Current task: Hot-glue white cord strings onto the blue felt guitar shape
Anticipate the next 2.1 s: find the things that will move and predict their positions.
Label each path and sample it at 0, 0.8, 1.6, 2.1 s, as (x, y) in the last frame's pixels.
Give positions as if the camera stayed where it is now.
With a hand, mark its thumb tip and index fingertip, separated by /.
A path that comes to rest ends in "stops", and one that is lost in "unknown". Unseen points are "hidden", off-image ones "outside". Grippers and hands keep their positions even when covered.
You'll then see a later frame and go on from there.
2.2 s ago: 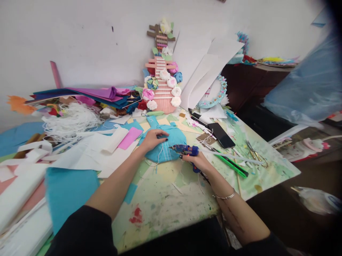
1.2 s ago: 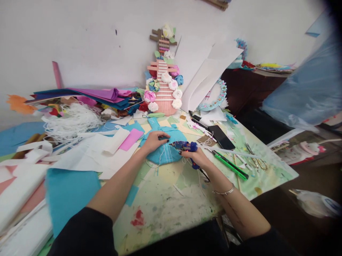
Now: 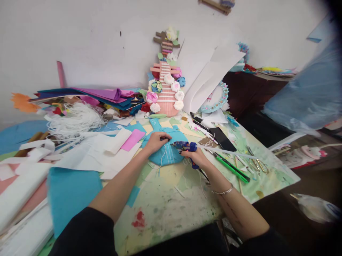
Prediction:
blue hot glue gun: (187, 147) (189, 152) (226, 171) (246, 188)
left hand: (168, 140)/(172, 139) (168, 140)/(171, 139) (166, 138)/(169, 137) (169, 154)/(171, 145)
right hand: (181, 153)/(182, 152) (183, 158)/(181, 157) (214, 175)/(214, 172) (232, 188)/(230, 181)

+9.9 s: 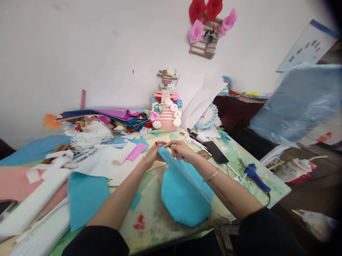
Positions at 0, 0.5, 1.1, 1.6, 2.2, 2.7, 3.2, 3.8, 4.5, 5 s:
blue felt guitar shape: (185, 191) (185, 191) (185, 191) (185, 192) (185, 192) (185, 189) (185, 185) (183, 183) (177, 185) (175, 181)
white cord: (188, 176) (186, 175) (188, 177) (188, 177) (188, 177) (188, 177) (184, 172) (186, 177) (179, 177) (175, 174)
left hand: (162, 142)/(166, 144) (161, 141)/(162, 147) (160, 142)/(159, 147) (159, 146)/(158, 147) (161, 145)/(158, 148) (162, 145)/(157, 145) (163, 145)/(160, 148) (159, 144)/(157, 146) (159, 139)/(154, 142) (154, 136)/(149, 139)
right hand: (170, 148)/(165, 148) (168, 150)/(166, 152) (165, 152)/(163, 154) (163, 151)/(162, 154) (163, 151)/(163, 155) (173, 156)/(172, 159) (200, 196)/(200, 206) (210, 213)/(207, 223) (197, 214)/(196, 228) (195, 210)/(196, 224)

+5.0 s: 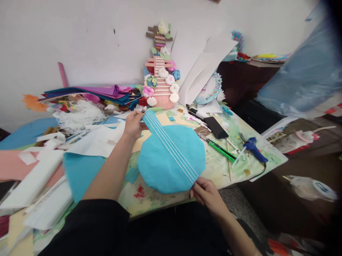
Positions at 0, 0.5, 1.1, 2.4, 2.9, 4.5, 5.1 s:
blue felt guitar shape: (171, 156) (165, 148) (176, 167) (176, 138) (175, 138) (176, 134) (175, 111)
white cord: (170, 150) (165, 143) (180, 157) (183, 138) (181, 138) (182, 133) (175, 110)
left hand: (146, 112)/(141, 115) (135, 109)/(131, 112) (161, 99)/(152, 104) (187, 75)/(178, 89) (180, 84)/(175, 80) (180, 94)/(174, 89) (172, 94)/(165, 86)
right hand: (191, 181)/(191, 193) (189, 175)/(186, 179) (212, 148)/(210, 132) (179, 106)/(186, 71) (176, 108)/(185, 74) unknown

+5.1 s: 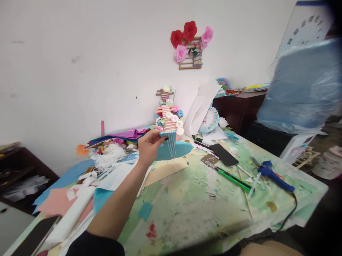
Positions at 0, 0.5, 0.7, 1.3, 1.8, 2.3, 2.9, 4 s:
blue felt guitar shape: (172, 148) (179, 156) (179, 157) (175, 161) (174, 162) (173, 162) (174, 158) (172, 159)
blue hot glue gun: (271, 174) (271, 174) (271, 174) (265, 169) (269, 172) (290, 164) (206, 175) (213, 175)
white cord: (172, 147) (179, 158) (179, 160) (183, 169) (183, 172) (182, 172) (185, 170) (188, 170)
left hand: (168, 138)/(164, 133) (175, 161)/(175, 158) (176, 164)/(177, 159) (178, 174)/(182, 171) (178, 176)/(182, 173) (177, 175)/(175, 173) (180, 169)/(173, 176) (183, 176)/(182, 180)

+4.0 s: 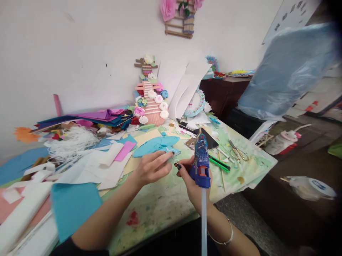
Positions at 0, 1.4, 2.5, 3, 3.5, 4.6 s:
blue hot glue gun: (201, 161) (210, 172) (199, 182) stops
left hand: (169, 163)/(168, 168) (168, 158)/(176, 156) (168, 161)/(174, 158) stops
right hand: (179, 165)/(184, 163) (193, 178)/(190, 175) (188, 188)/(190, 191) (188, 189)/(193, 195) stops

